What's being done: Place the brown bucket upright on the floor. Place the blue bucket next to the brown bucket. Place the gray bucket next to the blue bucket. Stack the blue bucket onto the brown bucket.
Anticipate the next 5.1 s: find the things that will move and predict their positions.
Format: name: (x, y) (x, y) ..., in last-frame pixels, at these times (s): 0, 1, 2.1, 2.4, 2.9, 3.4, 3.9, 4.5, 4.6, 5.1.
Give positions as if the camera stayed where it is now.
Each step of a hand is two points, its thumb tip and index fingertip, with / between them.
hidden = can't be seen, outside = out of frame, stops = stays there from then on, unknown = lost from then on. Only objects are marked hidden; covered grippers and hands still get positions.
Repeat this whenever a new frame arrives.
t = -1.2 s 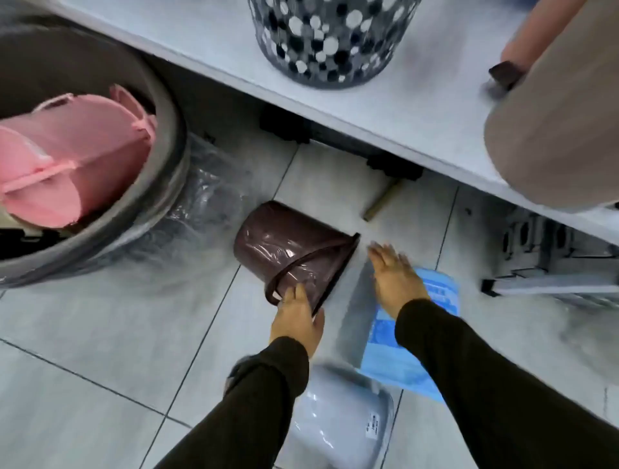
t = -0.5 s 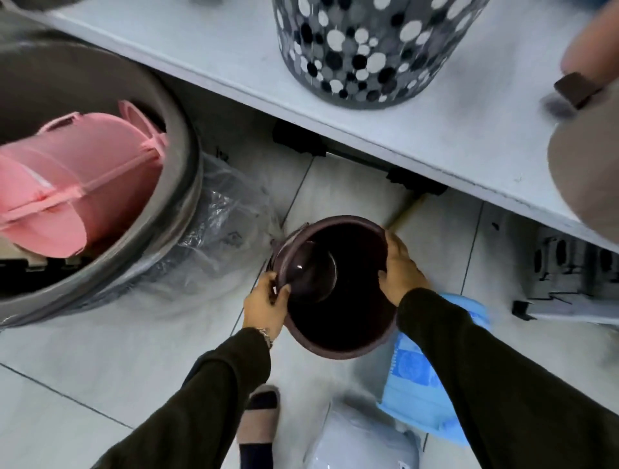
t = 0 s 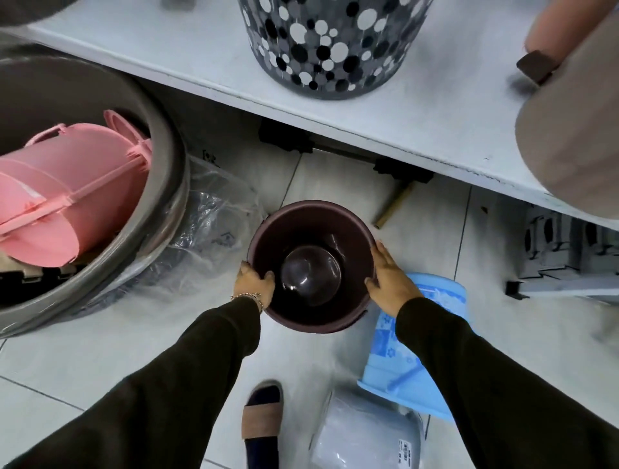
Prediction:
blue plastic bucket: (411, 350) (494, 351) (505, 300) (505, 300) (505, 300) (505, 300) (529, 326) (524, 359) (453, 329) (308, 273)
light gray plastic bucket: (366, 433) (366, 433) (373, 455) (362, 455) (390, 430) (396, 436) stops
left hand: (268, 275)/(251, 268) (444, 363)/(430, 347) outside outside outside (415, 454)/(395, 409) (509, 374)/(480, 356) (415, 433)/(390, 391) (355, 411)/(335, 371) (278, 319)/(266, 305)
right hand: (369, 278)/(371, 243) (563, 387)/(569, 380) outside/(430, 446) outside/(410, 457) (435, 458)/(438, 438) (541, 386)/(514, 379) (559, 396)/(549, 369) (570, 426)/(585, 361) (508, 395)/(543, 332) (368, 320)/(400, 303)

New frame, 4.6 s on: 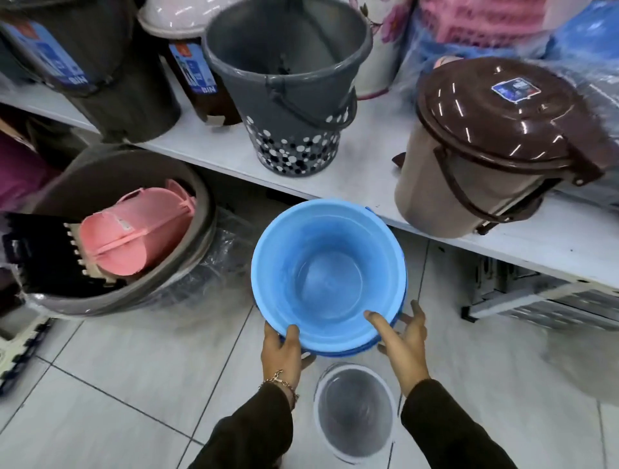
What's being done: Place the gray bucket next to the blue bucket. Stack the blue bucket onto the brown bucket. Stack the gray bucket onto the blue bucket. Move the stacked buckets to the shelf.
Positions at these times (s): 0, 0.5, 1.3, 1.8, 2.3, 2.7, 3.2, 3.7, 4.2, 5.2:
brown plastic bucket: (290, 282) (290, 282) (290, 282) (290, 282) (290, 282) (290, 282) (286, 323) (281, 371) (186, 431) outside
blue plastic bucket: (329, 276) (281, 269) (292, 335) (292, 335) (292, 335) (292, 335) (276, 283) (260, 313) hidden hidden
light gray plastic bucket: (355, 412) (355, 412) (355, 412) (375, 395) (297, 282) (280, 287) (294, 290) (287, 311) (164, 312) outside
left hand: (293, 327)/(287, 311) (266, 305)/(260, 299) (326, 419)/(307, 411) (355, 433)/(336, 418) (269, 319)/(260, 311) (261, 314)/(246, 313) (273, 307)/(242, 312) (253, 332)/(243, 336) (83, 364)/(66, 368) outside
right hand: (365, 316)/(402, 297) (323, 307)/(346, 298) (380, 434)/(398, 421) (414, 434)/(415, 415) (329, 306)/(334, 290) (306, 306)/(323, 295) (317, 317)/(337, 314) (308, 350)/(331, 341) (230, 404)/(303, 376) outside

